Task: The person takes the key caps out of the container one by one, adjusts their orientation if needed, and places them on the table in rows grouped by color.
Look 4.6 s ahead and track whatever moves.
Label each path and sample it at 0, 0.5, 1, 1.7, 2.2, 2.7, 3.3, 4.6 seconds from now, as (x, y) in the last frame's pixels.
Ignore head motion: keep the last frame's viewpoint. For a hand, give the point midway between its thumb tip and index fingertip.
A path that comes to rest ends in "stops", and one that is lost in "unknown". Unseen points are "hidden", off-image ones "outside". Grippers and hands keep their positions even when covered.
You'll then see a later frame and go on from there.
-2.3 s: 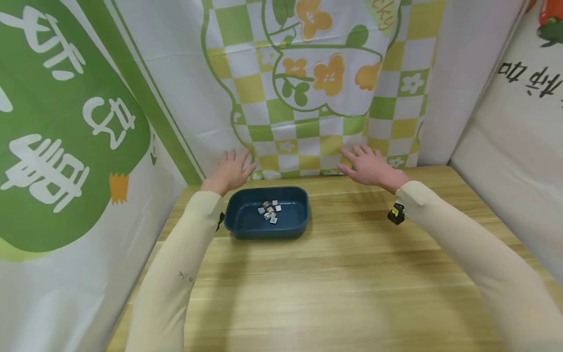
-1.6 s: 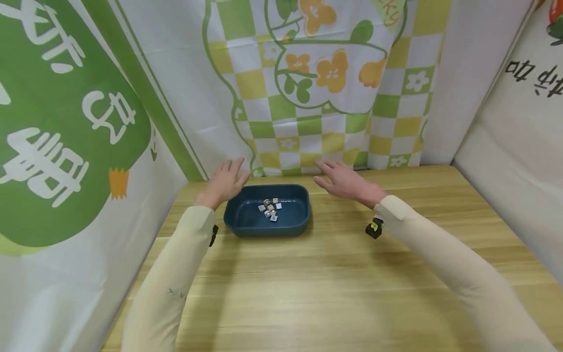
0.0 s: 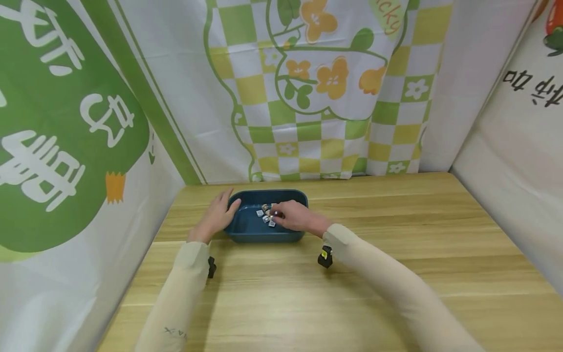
white key cap: (272, 224) (272, 224) (271, 224) (271, 224) (272, 223) (270, 216) (274, 209) (303, 202)
left hand: (230, 192) (227, 193) (225, 196) (224, 201) stops
right hand: (264, 217) (261, 220) (261, 222) (261, 223) (264, 222) (261, 216) (265, 209) (292, 204)

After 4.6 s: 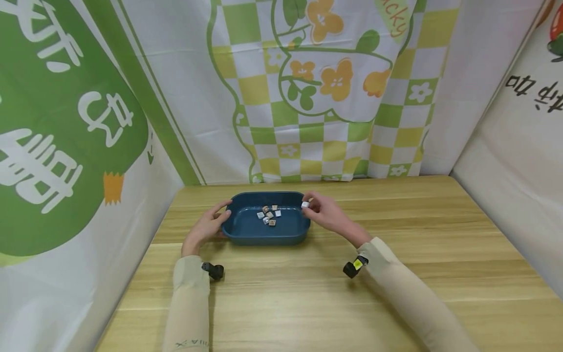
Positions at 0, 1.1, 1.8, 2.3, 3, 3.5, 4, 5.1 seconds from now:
white key cap: (305, 204) (327, 220) (331, 225) (331, 230) (331, 235) stops
right hand: (294, 206) (317, 220) (321, 226) (321, 230) (322, 235) (322, 235) (322, 233) (305, 219)

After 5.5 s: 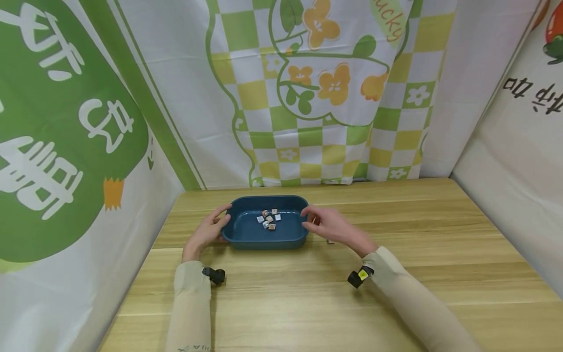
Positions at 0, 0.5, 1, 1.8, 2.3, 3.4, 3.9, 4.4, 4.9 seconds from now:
white key cap: (278, 217) (278, 217) (278, 217) (278, 217) (278, 217) (277, 219) (277, 215) (278, 210) (288, 208)
right hand: (293, 221) (280, 220) (272, 217) (271, 215) (270, 215) (267, 220) (267, 215) (268, 210) (276, 208)

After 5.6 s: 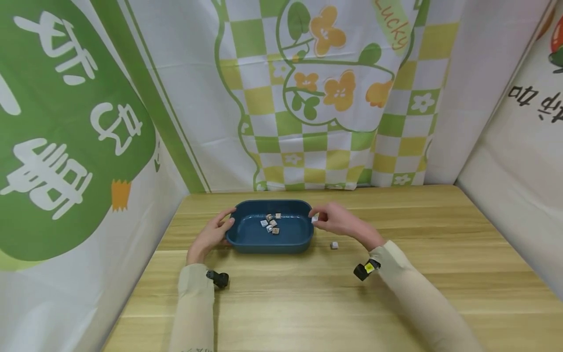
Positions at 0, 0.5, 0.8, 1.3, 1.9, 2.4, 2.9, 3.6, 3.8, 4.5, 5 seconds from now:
white key cap: (314, 220) (330, 228) (338, 232) (344, 238) (347, 244) stops
right hand: (302, 220) (318, 229) (325, 231) (332, 237) (335, 243) (334, 245) (334, 244) (330, 236) (322, 231) (297, 224) (278, 224)

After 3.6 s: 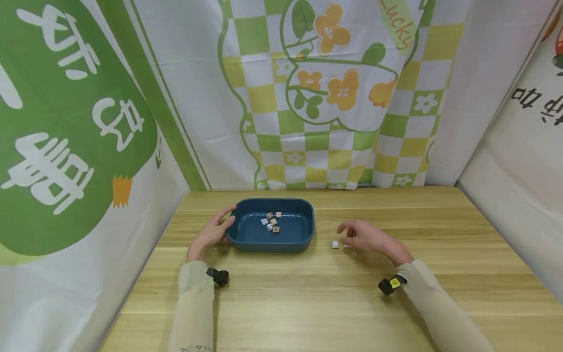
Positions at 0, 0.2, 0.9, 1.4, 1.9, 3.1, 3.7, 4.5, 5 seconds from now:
right hand: (330, 235) (323, 230) (298, 223) (279, 223) (271, 224) (261, 226) stops

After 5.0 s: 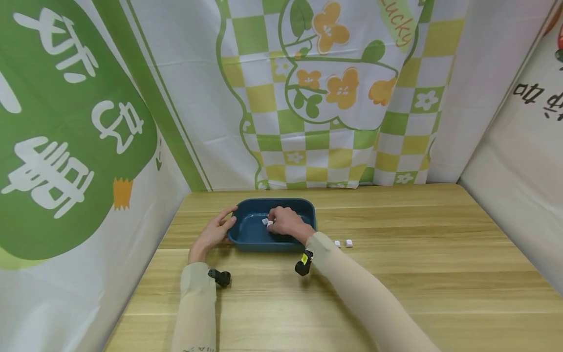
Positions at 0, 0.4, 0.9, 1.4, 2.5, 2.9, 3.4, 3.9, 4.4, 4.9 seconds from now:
white key cap: (270, 223) (273, 220) (282, 217) (296, 219) (330, 227) (343, 231) (356, 235) (359, 240) stops
right hand: (261, 223) (265, 220) (274, 217) (286, 220) (320, 229) (333, 232) (346, 237) (348, 240) stops

